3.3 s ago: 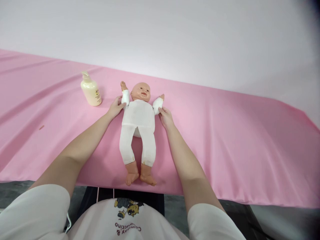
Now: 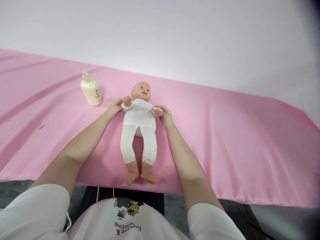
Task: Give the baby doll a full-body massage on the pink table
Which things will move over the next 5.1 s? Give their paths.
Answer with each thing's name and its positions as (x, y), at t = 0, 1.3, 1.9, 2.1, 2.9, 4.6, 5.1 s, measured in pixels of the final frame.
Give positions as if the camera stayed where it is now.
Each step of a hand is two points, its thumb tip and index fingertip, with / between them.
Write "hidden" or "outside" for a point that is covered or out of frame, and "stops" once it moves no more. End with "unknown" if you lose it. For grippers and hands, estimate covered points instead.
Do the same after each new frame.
right hand: (157, 111)/(158, 109) (158, 110)/(163, 101) (167, 109)/(163, 108) (163, 115)/(157, 115) (160, 146)/(148, 140) (161, 157)/(141, 151) (156, 132)/(146, 133)

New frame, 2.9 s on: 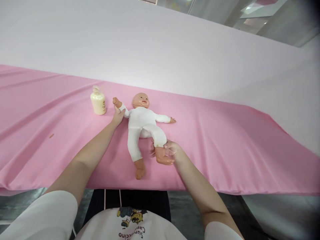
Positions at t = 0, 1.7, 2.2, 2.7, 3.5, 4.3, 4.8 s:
right hand: (164, 147)/(153, 143) (167, 156)/(148, 152) (159, 135)/(149, 137) (162, 143)/(150, 148) (183, 150)/(168, 153) (166, 130)/(155, 135) (175, 158)/(149, 150)

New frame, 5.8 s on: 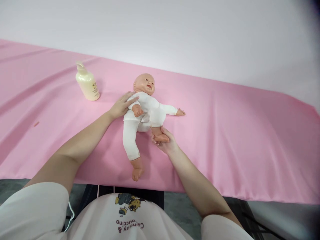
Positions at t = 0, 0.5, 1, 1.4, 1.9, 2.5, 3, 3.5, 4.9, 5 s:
left hand: (132, 106)/(138, 98) (123, 95)/(123, 90) (122, 94)/(120, 87) (134, 108)/(138, 97) (134, 106)/(136, 95) (123, 94)/(120, 88) (129, 99)/(130, 90) (130, 101)/(133, 92) (132, 105)/(139, 100) (132, 105)/(139, 100)
right hand: (159, 125)/(151, 129) (157, 163)/(141, 157) (166, 158)/(144, 150) (159, 133)/(145, 131) (159, 134)/(145, 132) (163, 161)/(147, 157) (179, 152)/(160, 145) (172, 136)/(154, 131) (156, 128)/(152, 130) (155, 129)/(151, 129)

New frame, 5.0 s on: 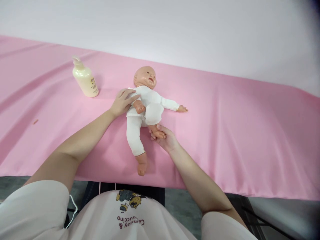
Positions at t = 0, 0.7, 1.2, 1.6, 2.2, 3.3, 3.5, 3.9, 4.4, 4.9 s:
left hand: (132, 101)/(139, 96) (124, 92)/(124, 86) (128, 96)/(130, 85) (132, 102)/(139, 95) (122, 91)/(121, 82) (130, 100)/(136, 93) (129, 100)/(137, 94) (126, 93)/(126, 87) (130, 98)/(131, 88) (133, 103)/(139, 97)
right hand: (156, 125)/(152, 126) (157, 150)/(144, 150) (165, 131)/(148, 138) (157, 122)/(149, 130) (162, 141)/(144, 145) (163, 122)/(153, 129) (162, 122)/(153, 129) (171, 153)/(151, 153) (195, 159)/(155, 139) (164, 121)/(154, 125)

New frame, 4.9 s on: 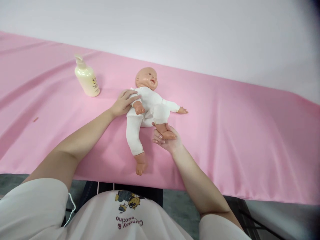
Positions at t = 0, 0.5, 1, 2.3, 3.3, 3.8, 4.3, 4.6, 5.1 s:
left hand: (134, 103)/(140, 97) (122, 90)/(123, 84) (134, 103)/(140, 96) (131, 99)/(135, 90) (118, 86)/(106, 74) (109, 81)/(100, 74) (109, 83)/(98, 75) (109, 85)/(100, 77) (103, 82)/(104, 85)
right hand: (164, 122)/(154, 126) (172, 149)/(154, 154) (162, 123)/(152, 128) (166, 122)/(153, 127) (170, 125)/(151, 130) (165, 124)/(148, 129) (156, 127)/(147, 128) (156, 126)/(149, 127) (156, 125)/(150, 127)

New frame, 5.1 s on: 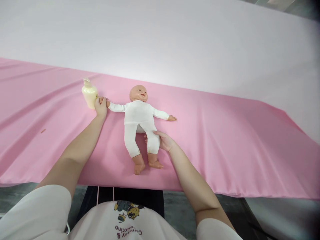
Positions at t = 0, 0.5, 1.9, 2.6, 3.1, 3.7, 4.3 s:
pale yellow lotion pump bottle: (90, 95) (90, 95) (94, 92) (101, 88) stops
left hand: (105, 98)/(105, 100) (106, 102)/(107, 104) (104, 106)/(101, 110) (113, 110)/(107, 107) (128, 137)/(132, 115) (145, 174)/(155, 171) (135, 172)/(133, 171)
right hand: (152, 132)/(147, 134) (152, 132)/(147, 134) (152, 132)/(147, 134) (164, 124)/(161, 121) (165, 114)/(163, 112) (168, 110)/(165, 109) (169, 110)/(162, 109)

